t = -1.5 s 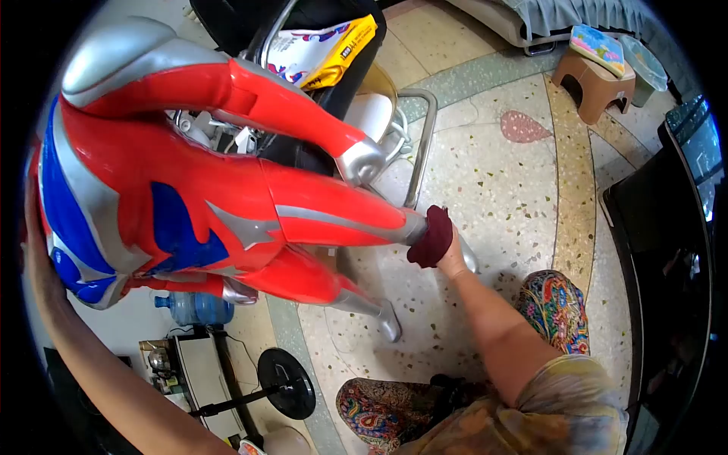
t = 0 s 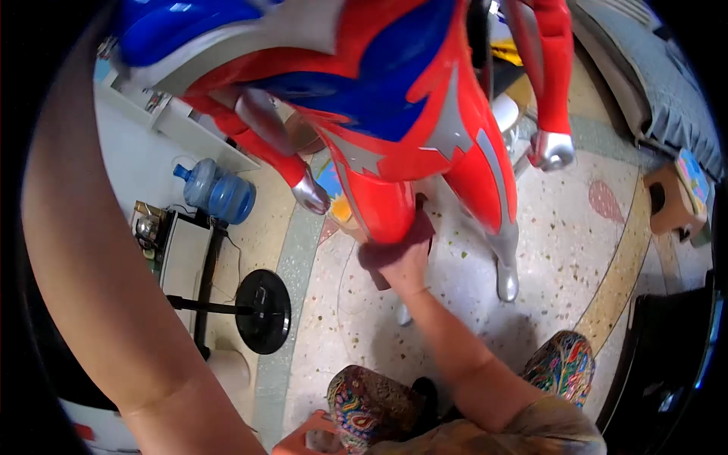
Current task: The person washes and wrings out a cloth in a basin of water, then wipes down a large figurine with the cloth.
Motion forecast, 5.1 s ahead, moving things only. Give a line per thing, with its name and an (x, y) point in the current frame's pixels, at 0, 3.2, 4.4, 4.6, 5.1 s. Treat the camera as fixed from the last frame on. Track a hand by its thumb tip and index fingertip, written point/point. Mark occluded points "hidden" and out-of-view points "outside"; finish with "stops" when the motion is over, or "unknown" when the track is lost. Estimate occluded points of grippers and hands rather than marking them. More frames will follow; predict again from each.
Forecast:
dark red cloth: (395, 249) (429, 229) (436, 204) (438, 180) (423, 283)
right hand: (369, 248)/(392, 218) (427, 208)/(418, 188) (447, 189)/(437, 180) (420, 184)/(425, 166) (425, 254)/(410, 263)

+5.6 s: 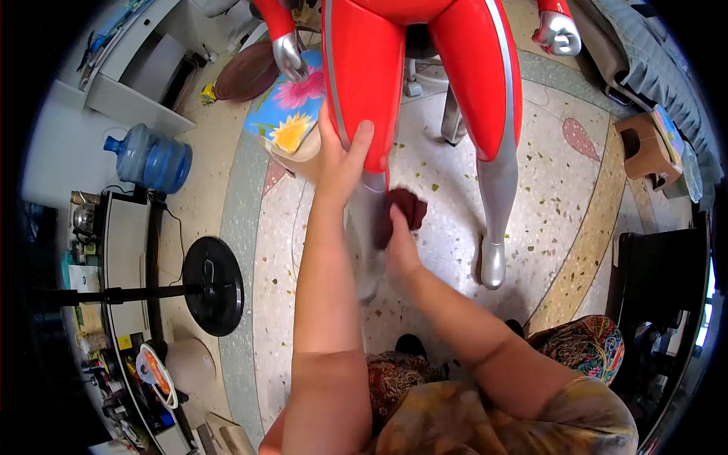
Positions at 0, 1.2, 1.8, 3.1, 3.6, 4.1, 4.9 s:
dark red cloth: (403, 214) (273, 227) (337, 181) (370, 281) (380, 287) (373, 294) (444, 263)
large red and silver Ultraman figurine: (409, 17) (409, 17) outside (405, 19) (415, 19) (419, 33) (386, 112)
right hand: (392, 208)/(381, 205) (391, 157)/(410, 125) (334, 68)/(373, 42) (331, 78)/(375, 48) (334, 80)/(377, 50) (333, 85)/(377, 51) (440, 258)/(455, 231)

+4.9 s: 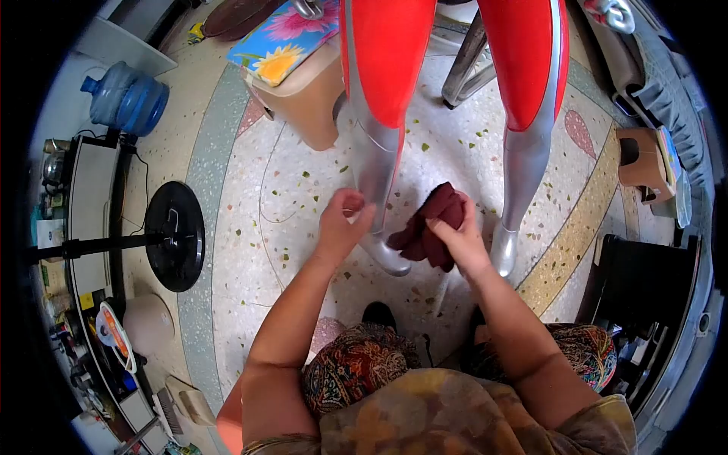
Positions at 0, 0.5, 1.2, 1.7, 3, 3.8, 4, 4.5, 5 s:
dark red cloth: (432, 227) (397, 251) (393, 269) (396, 263) (388, 258) (545, 202) (569, 194) (539, 200) (512, 198)
large red and silver Ultraman figurine: (392, 51) (391, 57) (390, 60) (393, 59) (390, 64) outside outside outside (354, 11)
left hand: (379, 213)/(373, 199) (386, 218)/(371, 209) (385, 221)/(371, 210) (387, 220)/(371, 210) (387, 221)/(375, 210) (375, 226)/(350, 214) (366, 232)/(350, 214) (364, 234)/(343, 212) (351, 254)/(324, 235)
right hand: (431, 220)/(449, 193) (388, 234)/(386, 222) (399, 289)/(382, 273) (390, 288)/(379, 274) (394, 259)/(391, 235) (571, 211)/(572, 184) (600, 193)/(593, 181) (543, 199)/(551, 185) (514, 203)/(520, 188)

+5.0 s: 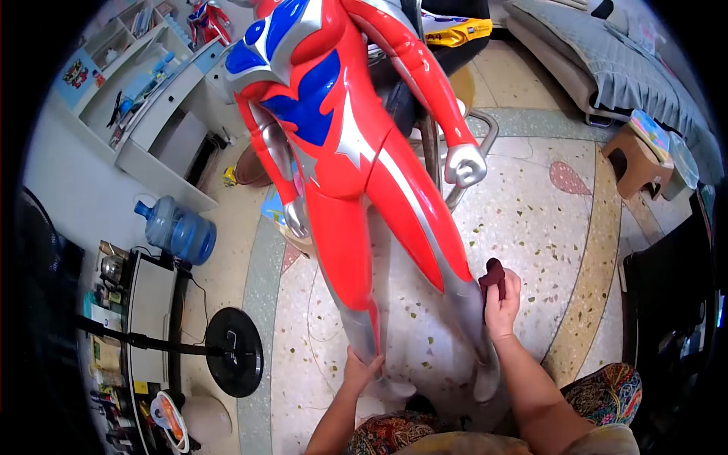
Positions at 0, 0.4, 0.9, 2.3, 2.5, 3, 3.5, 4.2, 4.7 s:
dark red cloth: (493, 280) (493, 280) (468, 273) (459, 395) (483, 397) (510, 388) (491, 401) (474, 416) (497, 339)
large red and silver Ultraman figurine: (339, 168) (334, 170) (324, 158) (334, 169) (334, 171) (333, 174) (338, 188) (334, 170) (332, 174)
left hand: (381, 356)/(359, 345) (449, 305)/(438, 280) (465, 294)/(462, 279) (467, 294)/(462, 280) (468, 292)/(461, 278) (468, 292)/(464, 280) (468, 291)/(460, 277) (469, 292)/(462, 277) (464, 301)/(464, 288)
right hand: (495, 283)/(497, 268) (494, 287)/(499, 271) (469, 294)/(465, 265) (465, 409)/(464, 401) (475, 411)/(471, 405) (515, 397)/(513, 389) (489, 398)/(493, 384) (470, 417)/(469, 406) (483, 314)/(471, 327)

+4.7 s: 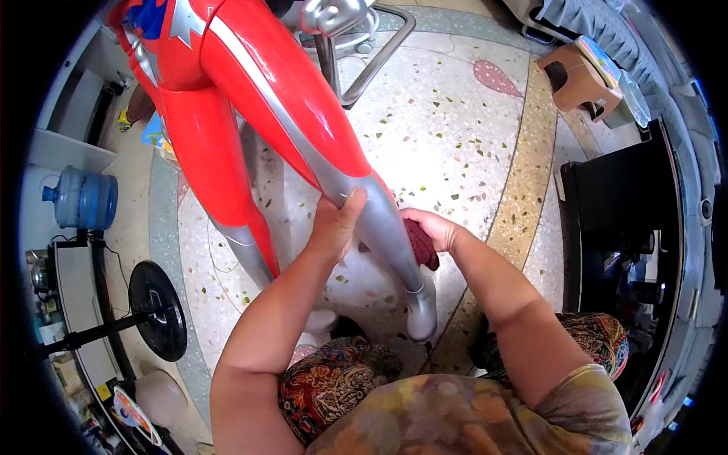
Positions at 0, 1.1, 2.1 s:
dark red cloth: (419, 242) (424, 262) (350, 102)
left hand: (363, 191)/(365, 177) (354, 192)/(353, 182) (349, 200)/(352, 187)
right hand: (396, 212)/(384, 229) (397, 234)/(388, 256) (344, 58)/(322, 83)

